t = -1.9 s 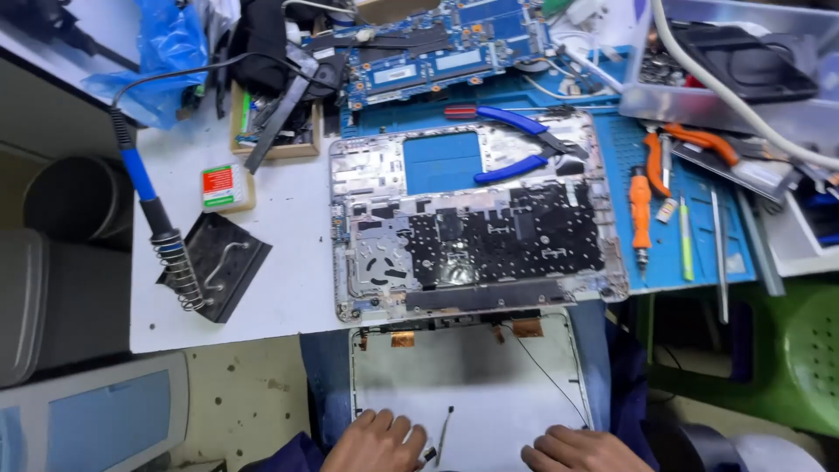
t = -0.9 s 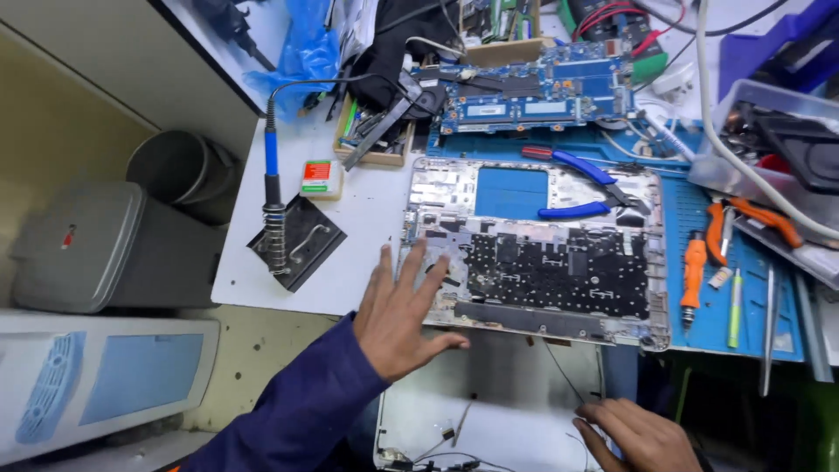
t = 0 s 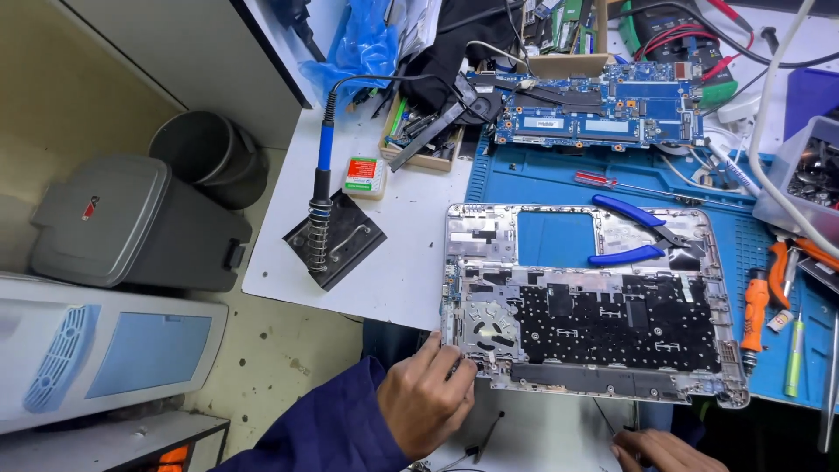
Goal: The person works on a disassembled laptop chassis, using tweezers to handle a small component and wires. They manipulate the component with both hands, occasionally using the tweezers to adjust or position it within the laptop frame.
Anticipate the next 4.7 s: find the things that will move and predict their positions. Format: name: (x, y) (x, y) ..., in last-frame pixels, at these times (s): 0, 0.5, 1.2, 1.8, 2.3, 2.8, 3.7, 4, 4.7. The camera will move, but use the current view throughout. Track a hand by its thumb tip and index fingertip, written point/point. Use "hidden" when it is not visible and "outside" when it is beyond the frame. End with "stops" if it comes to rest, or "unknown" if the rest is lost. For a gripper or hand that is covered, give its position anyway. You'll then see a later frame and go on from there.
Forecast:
silver laptop chassis: (587, 300) (589, 299) (588, 282) stops
left hand: (466, 382)/(468, 371) (465, 378)/(464, 374) (466, 351)/(456, 329) (459, 347)/(453, 330) (457, 347)/(448, 335) (457, 354)/(455, 327) (600, 424)/(606, 411) (599, 417)/(605, 410) (597, 417)/(601, 409)
right hand: (611, 445)/(612, 442) (612, 445)/(612, 443) (616, 460)/(616, 450) (630, 465)/(634, 449) (776, 391)/(792, 381) (786, 349)/(787, 349) (600, 409)/(586, 421) (602, 410)/(585, 417) (599, 419)/(596, 420)

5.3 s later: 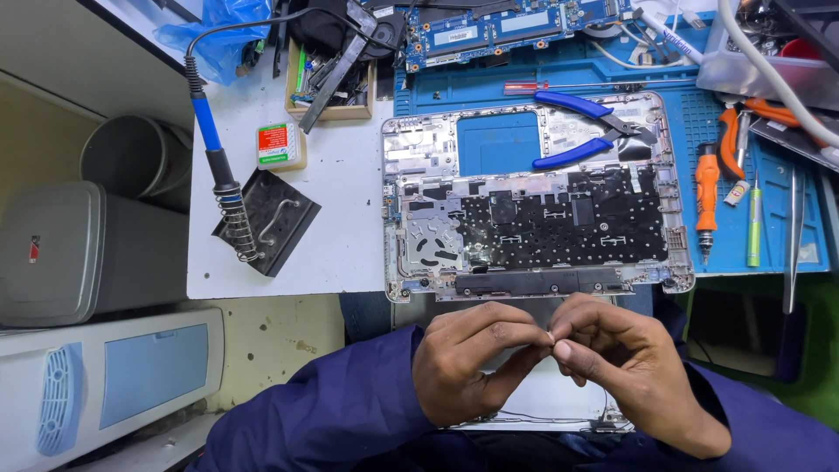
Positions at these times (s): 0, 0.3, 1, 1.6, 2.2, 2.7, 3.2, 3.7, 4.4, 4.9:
metal tweezers: (793, 240) (793, 240) (793, 240) (793, 240) (793, 240) (792, 220) (791, 207) (803, 240) (569, 350) (578, 338)
tiny brass insert nut: (551, 337) (550, 335) (547, 313) (553, 309) (550, 317) (548, 320) (535, 360) (508, 361) (537, 346) (539, 337)
left hand: (548, 342)/(547, 339) (545, 342)/(547, 335) (543, 326)/(543, 317) (548, 321)/(549, 308) (546, 322)/(547, 314) (544, 327)/(545, 322) (531, 369)/(534, 351) (510, 370)/(490, 367) (530, 348)/(524, 330) (527, 340)/(531, 327)
right hand: (556, 344)/(552, 347) (555, 343)/(555, 346) (547, 326)/(546, 327) (559, 320)/(552, 317) (554, 329)/(557, 316) (557, 329)/(557, 321) (768, 215)/(795, 207) (795, 262)/(808, 208) (568, 359)/(568, 334) (579, 348)/(576, 322)

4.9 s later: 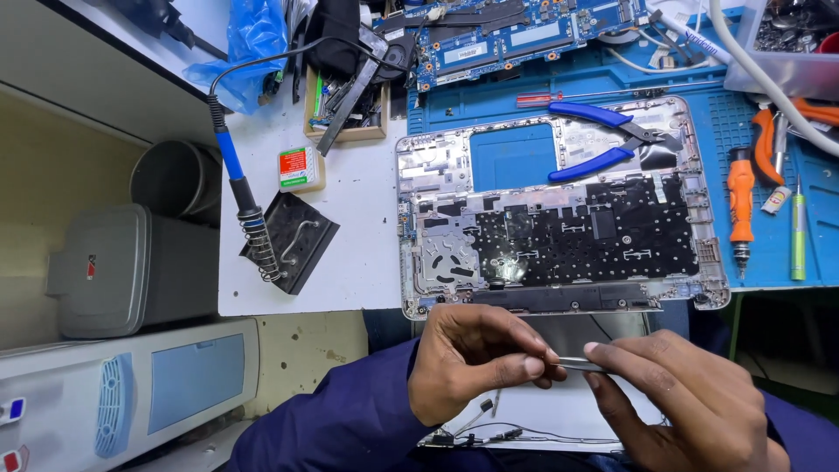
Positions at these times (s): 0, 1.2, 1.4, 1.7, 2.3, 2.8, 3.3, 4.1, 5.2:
right hand: (593, 374)/(589, 346) (584, 378)/(581, 349) (582, 379)/(579, 354) (580, 378)/(577, 353) (583, 369)/(580, 355) (575, 377)/(578, 352) (571, 385)/(571, 353) (577, 378)/(576, 348) (567, 378)/(571, 365)

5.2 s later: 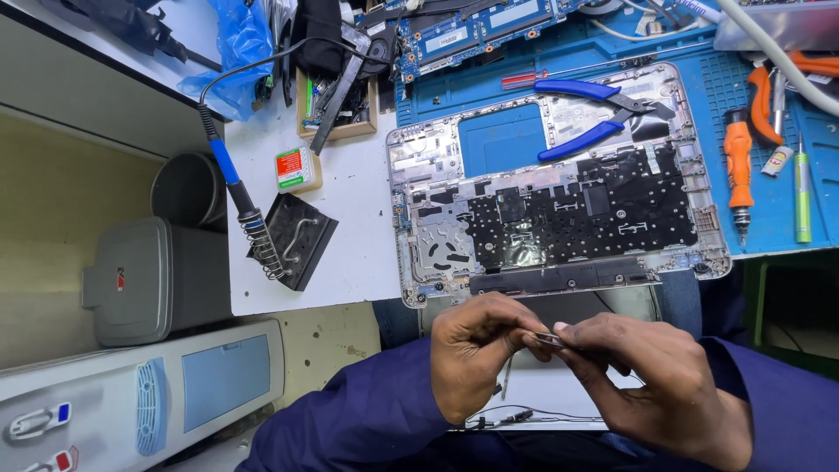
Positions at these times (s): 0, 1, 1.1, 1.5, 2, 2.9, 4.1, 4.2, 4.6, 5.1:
metal tweezers: (553, 341) (559, 345) (558, 345) (552, 341) (556, 336) (557, 343) (573, 348) (575, 348) (575, 356) (570, 357)
tiny brass insert nut: (535, 334) (540, 338) (541, 340) (539, 336) (539, 330) (544, 339) (546, 344) (548, 345) (553, 352) (552, 355)
left hand: (537, 330)/(539, 329) (537, 333)/(543, 329) (539, 336)/(545, 331) (543, 336)/(547, 335) (539, 332)/(545, 326) (543, 336)/(544, 334) (544, 337)/(550, 336) (546, 339)/(553, 336) (554, 348)/(560, 348) (554, 351)/(563, 350)
right hand: (560, 354)/(563, 341) (561, 362)/(567, 347) (558, 364)/(567, 350) (560, 353)/(566, 349) (564, 349)/(570, 346) (561, 357)/(573, 352) (574, 361)/(571, 330) (576, 361)/(573, 329) (571, 373)/(572, 341) (575, 362)/(581, 355)

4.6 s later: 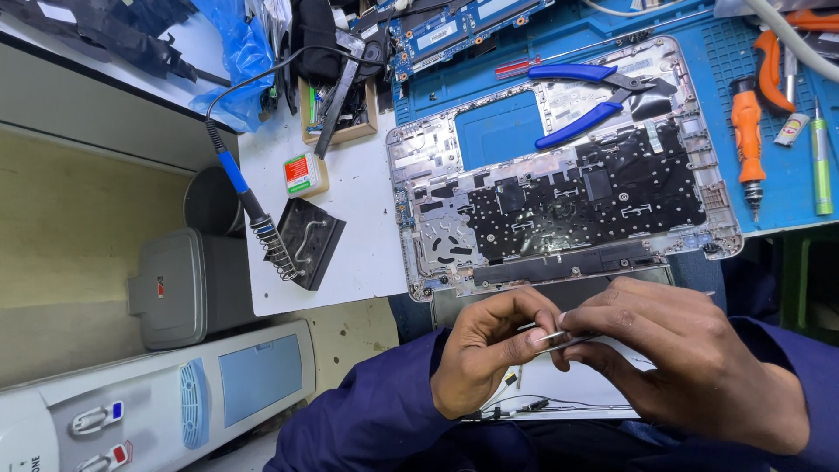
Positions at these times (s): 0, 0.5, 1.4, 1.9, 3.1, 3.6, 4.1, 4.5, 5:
tiny brass insert nut: (545, 338) (545, 342) (544, 338) (550, 347) stops
left hand: (546, 334)/(554, 334) (547, 337)/(557, 336) (540, 330)/(550, 333) (552, 342)/(556, 343) (556, 350)/(557, 351) (557, 345)/(560, 350) (557, 351)/(559, 350) (553, 354)/(558, 349) (554, 344)/(561, 345)
right hand: (561, 358)/(560, 326) (565, 346)/(570, 340) (563, 364)/(566, 326) (570, 359)/(565, 331) (580, 355)/(586, 352) (582, 354)/(576, 355) (574, 364)/(566, 344) (583, 354)/(571, 345) (576, 354)/(576, 362)

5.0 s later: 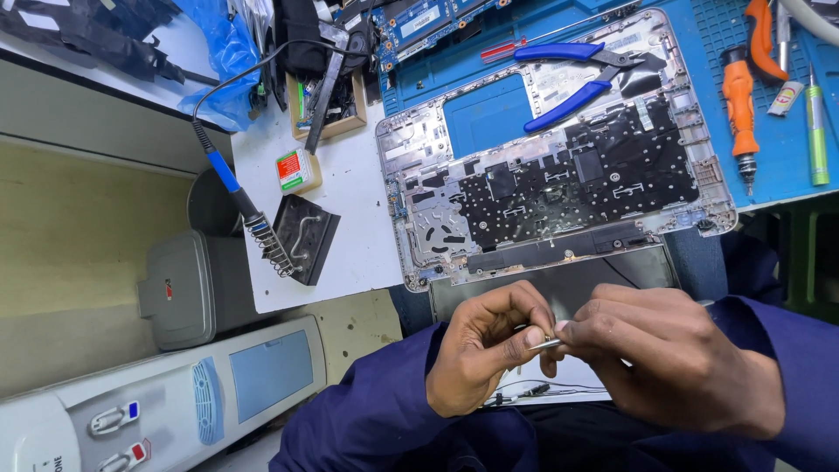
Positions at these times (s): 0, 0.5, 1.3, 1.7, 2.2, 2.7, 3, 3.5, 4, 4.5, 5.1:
metal tweezers: (549, 344) (550, 339) (560, 326) (553, 322) (554, 321) (547, 322) (555, 322) (587, 322) (579, 343) (577, 316) (553, 323)
tiny brass insert nut: (543, 340) (540, 338) (529, 324) (524, 320) (528, 320) (534, 323) (528, 322) (545, 325) (542, 319) (538, 323) (530, 322)
left hand: (542, 333)/(550, 333) (540, 333)/(547, 330) (521, 322)/(526, 317) (516, 321)/(521, 312) (522, 322)/(522, 312) (529, 324)/(528, 317) (522, 321)/(519, 313) (544, 325)/(536, 318) (536, 321)/(541, 313) (531, 322)/(531, 313) (527, 319)/(526, 312)
right hand: (563, 342)/(564, 349) (559, 347)/(555, 325) (562, 343)/(564, 311) (562, 334)/(555, 305) (562, 335)/(558, 305) (572, 335)/(560, 308) (562, 337)/(558, 304) (551, 340)/(548, 326) (569, 333)/(545, 313) (558, 345)/(571, 292) (557, 342)/(550, 312)

